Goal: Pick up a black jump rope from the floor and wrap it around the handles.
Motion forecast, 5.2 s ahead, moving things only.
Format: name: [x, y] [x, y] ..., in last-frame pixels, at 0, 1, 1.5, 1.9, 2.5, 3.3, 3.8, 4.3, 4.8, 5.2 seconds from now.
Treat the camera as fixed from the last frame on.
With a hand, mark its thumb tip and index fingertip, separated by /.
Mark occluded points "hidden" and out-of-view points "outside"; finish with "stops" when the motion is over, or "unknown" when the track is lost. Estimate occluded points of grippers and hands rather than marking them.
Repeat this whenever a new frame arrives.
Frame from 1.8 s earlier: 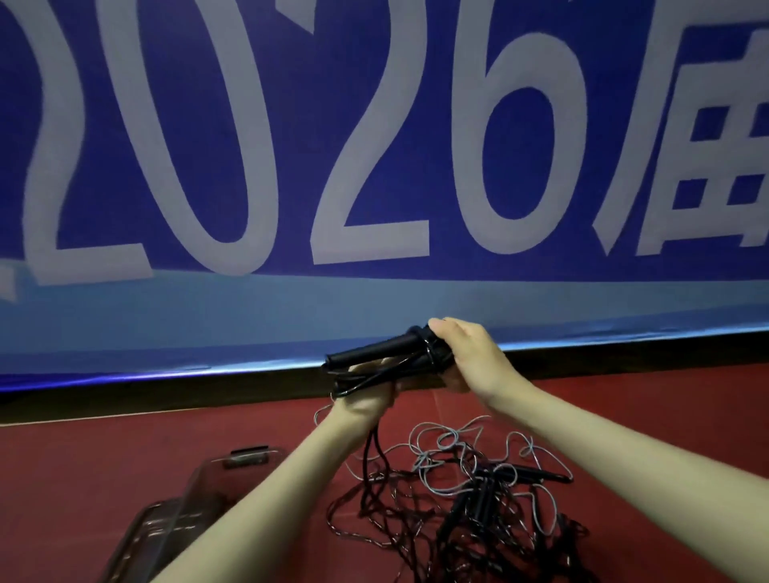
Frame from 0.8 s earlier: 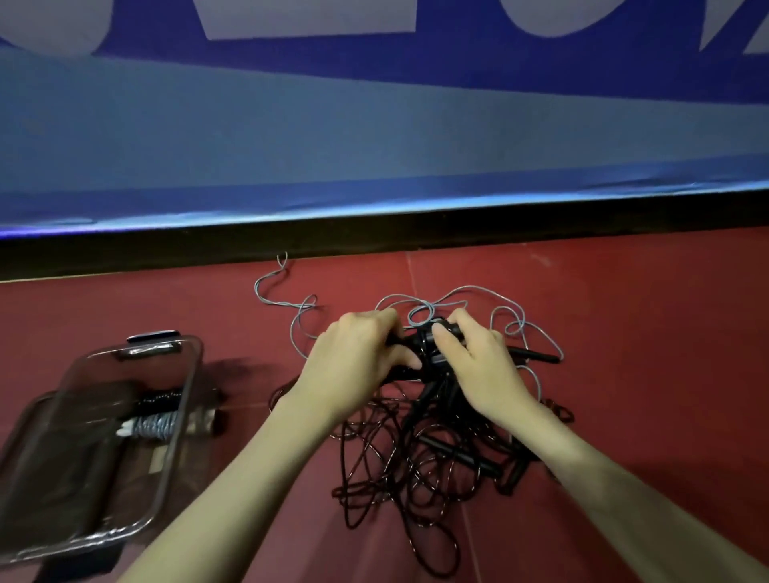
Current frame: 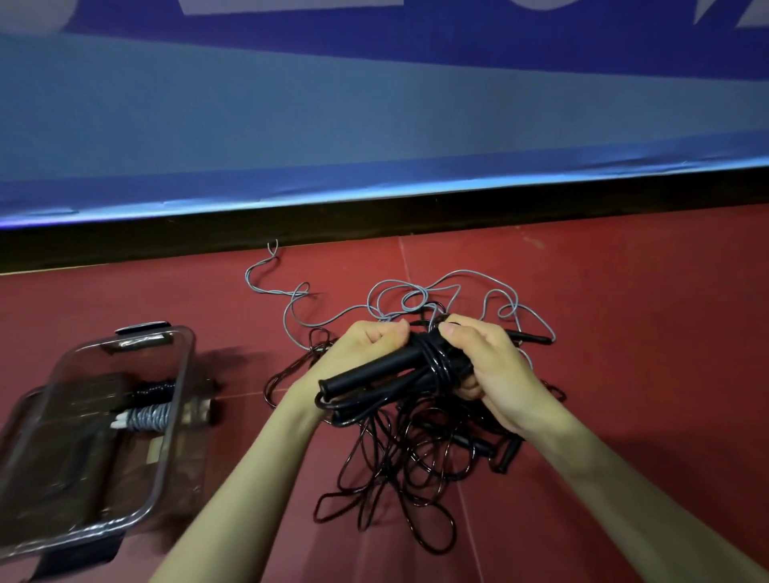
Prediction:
black jump rope: [411, 368] [431, 359] [432, 380] [421, 412] [412, 390] [466, 330] [447, 364] [431, 404] [440, 365] [472, 323]
left hand: [421, 326]/[413, 367] [434, 401]/[410, 412] [427, 367]/[406, 359] [413, 406]/[396, 395] [393, 357]/[389, 377] [440, 418]/[430, 425] [432, 379]/[419, 378] [407, 371]/[389, 401] [405, 362]/[427, 391] [437, 380]/[434, 396]
right hand: [435, 325]/[449, 356] [457, 331]/[462, 352] [446, 350]/[466, 376] [429, 371]/[452, 394] [434, 350]/[448, 371] [501, 322]/[504, 337] [468, 336]/[472, 364] [454, 363]/[465, 389] [471, 342]/[482, 367] [502, 323]/[504, 336]

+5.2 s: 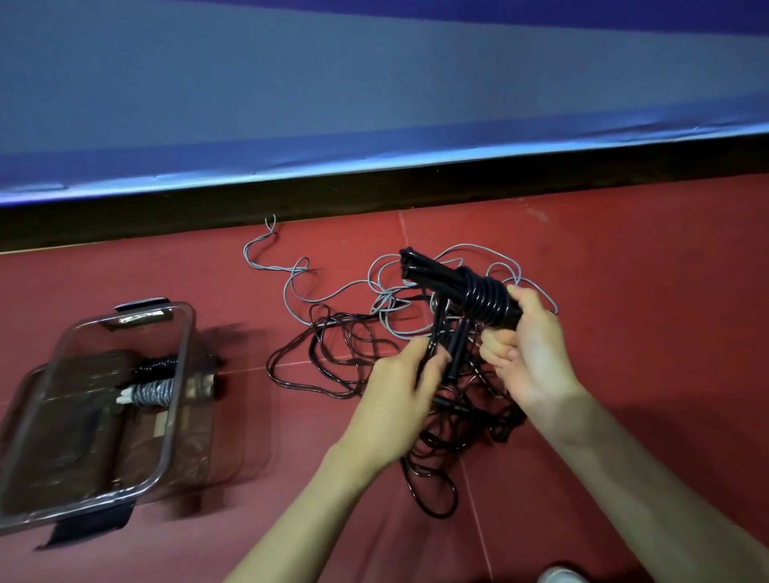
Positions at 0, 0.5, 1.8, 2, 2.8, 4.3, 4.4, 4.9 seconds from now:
black jump rope: [475, 292] [495, 273] [441, 346] [453, 328] [404, 322] [413, 350] [417, 349] [423, 359]
left hand: [439, 350]/[437, 366] [444, 370]/[437, 396] [403, 322]/[407, 321] [418, 328]/[444, 320] [357, 272]/[398, 335] [377, 325]/[373, 353] [388, 333]/[379, 347] [409, 340]/[383, 354]
right hand: [505, 293]/[507, 305] [531, 281]/[528, 289] [472, 298]/[479, 335] [495, 301]/[489, 319] [451, 307]/[451, 321] [425, 348]/[423, 330] [427, 347]/[426, 328] [439, 351]/[427, 343]

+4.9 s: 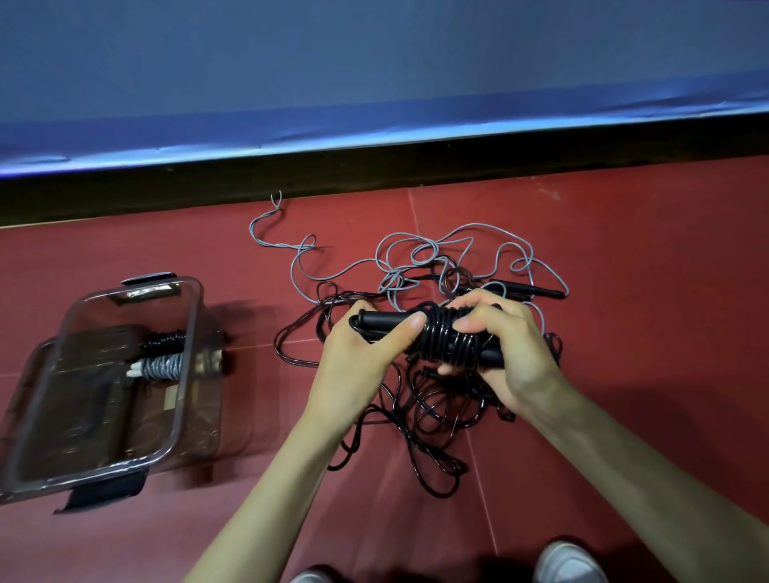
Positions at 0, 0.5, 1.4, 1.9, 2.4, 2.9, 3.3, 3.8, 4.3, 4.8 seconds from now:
black jump rope: [437, 335] [446, 305] [448, 347] [442, 335] [438, 343] [442, 341] [446, 335] [448, 341] [453, 330] [461, 340]
left hand: [424, 316]/[396, 330] [412, 308]/[415, 339] [409, 321]/[402, 334] [380, 307]/[408, 335] [371, 300]/[389, 363] [396, 309]/[405, 330] [425, 295]/[411, 344] [421, 299]/[420, 335] [423, 298]/[421, 339] [438, 311]/[443, 335]
right hand: [455, 328]/[442, 320] [459, 300]/[458, 291] [472, 341]/[448, 331] [464, 330]/[449, 321] [454, 345]/[421, 320] [458, 320]/[437, 321] [473, 284]/[448, 311] [466, 284]/[454, 321] [496, 268]/[494, 313] [482, 287]/[484, 335]

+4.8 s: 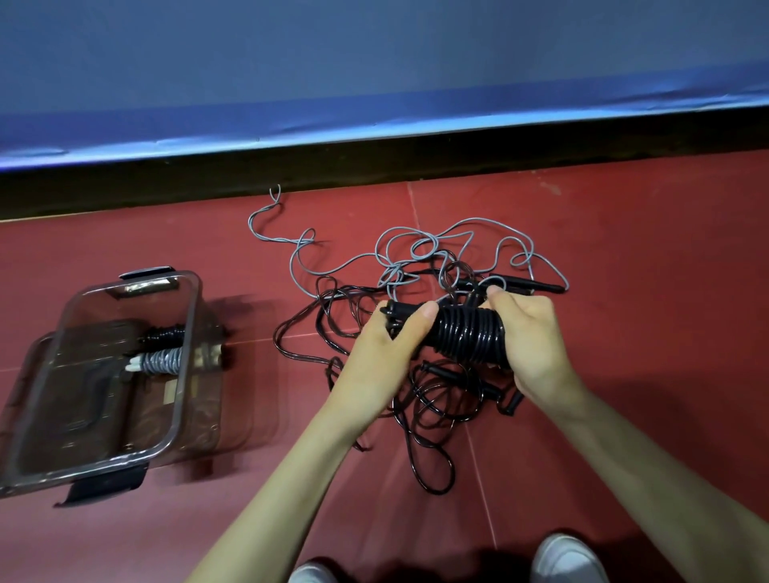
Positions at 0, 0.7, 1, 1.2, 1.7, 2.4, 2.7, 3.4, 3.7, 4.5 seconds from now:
black jump rope: [461, 333] [463, 336] [460, 361] [467, 371] [467, 325] [492, 298] [477, 318] [471, 355] [475, 347] [472, 367]
left hand: [439, 303]/[444, 328] [440, 359]/[426, 344] [448, 377]/[401, 343] [446, 375]/[405, 371] [416, 316]/[415, 360] [481, 373]/[457, 377] [453, 360]/[425, 368] [427, 337]/[431, 362] [433, 361]/[428, 380] [446, 383]/[393, 371]
right hand: [483, 280]/[485, 329] [488, 285]/[509, 327] [463, 299]/[504, 330] [460, 312]/[492, 347] [478, 285]/[493, 313] [526, 281]/[518, 305] [512, 271]/[517, 310] [488, 305]/[489, 343] [499, 311]/[504, 340] [477, 311]/[514, 341]

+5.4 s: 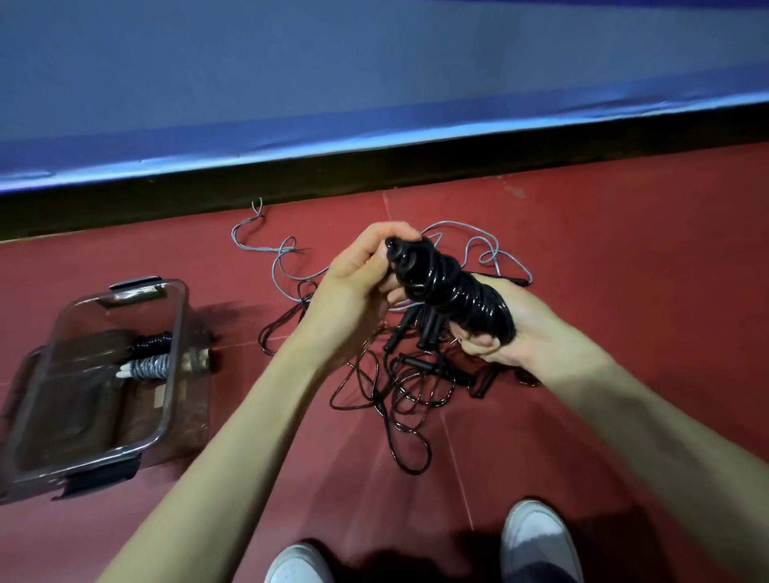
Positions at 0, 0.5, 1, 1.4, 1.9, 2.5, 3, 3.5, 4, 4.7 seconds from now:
black jump rope: [452, 290] outside hidden outside hidden hidden hidden hidden hidden hidden
left hand: [396, 248]/[424, 244] outside unknown
right hand: [452, 294]/[463, 298] outside unknown

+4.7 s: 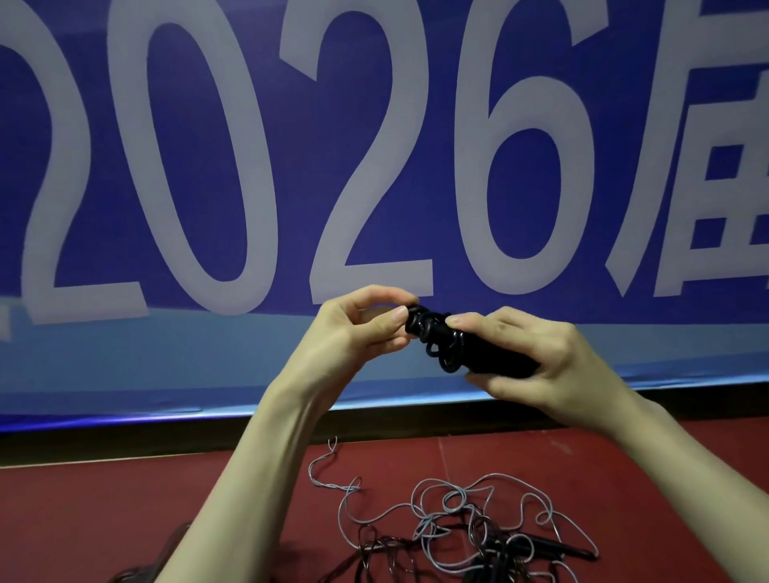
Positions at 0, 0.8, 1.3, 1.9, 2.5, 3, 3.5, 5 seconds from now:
black jump rope: [472, 347] [454, 356] [459, 377] [465, 379] [465, 395] [464, 423] [421, 406] outside
left hand: [408, 317]/[417, 305] [396, 329]/[400, 316] [404, 348]/[410, 334] [407, 332]/[409, 339] [393, 332]/[393, 344] [433, 427]/[450, 381] [383, 404]/[390, 382] outside
right hand: [476, 377]/[450, 311] [462, 373]/[436, 337] [461, 404]/[440, 351] [466, 406]/[445, 345] [466, 426]/[446, 356] [454, 456]/[464, 411] [455, 419]/[448, 386] outside

